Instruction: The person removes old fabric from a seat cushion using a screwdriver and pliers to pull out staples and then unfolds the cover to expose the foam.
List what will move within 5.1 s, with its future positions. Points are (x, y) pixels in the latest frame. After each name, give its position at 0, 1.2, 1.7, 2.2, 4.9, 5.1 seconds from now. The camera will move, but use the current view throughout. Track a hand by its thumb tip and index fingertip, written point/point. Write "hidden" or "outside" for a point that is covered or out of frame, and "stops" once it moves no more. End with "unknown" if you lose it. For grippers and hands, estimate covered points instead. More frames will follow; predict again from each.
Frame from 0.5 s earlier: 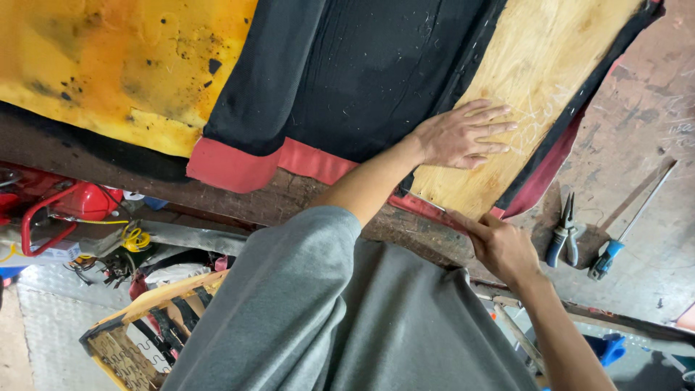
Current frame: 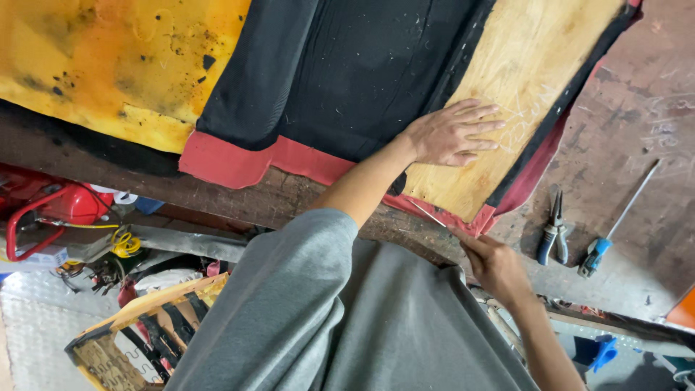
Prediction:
black-handled screwdriver: (452, 230) (401, 216) (388, 209) (378, 208) (418, 230) (428, 224)
left hand: (473, 161)/(496, 145) (459, 127)/(488, 116) stops
right hand: (464, 250)/(451, 227) (396, 250)/(407, 218) (376, 237)/(392, 214) (359, 238)/(386, 215) (408, 255)/(426, 232) (418, 252)/(432, 229)

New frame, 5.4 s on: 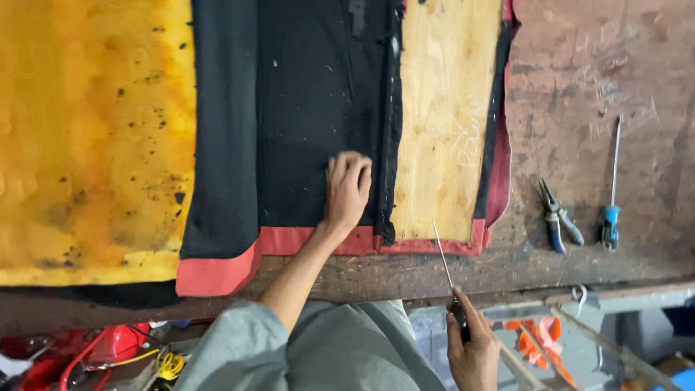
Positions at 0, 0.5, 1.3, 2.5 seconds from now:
black-handled screwdriver: (450, 282) (483, 251) (517, 182) (482, 233)
left hand: (371, 168)/(369, 161) (397, 227)/(383, 219) (425, 212)/(421, 211) (425, 228)/(406, 218)
right hand: (450, 313)/(457, 289) (505, 276)/(499, 255) (528, 208)/(526, 182) (511, 248)/(492, 232)

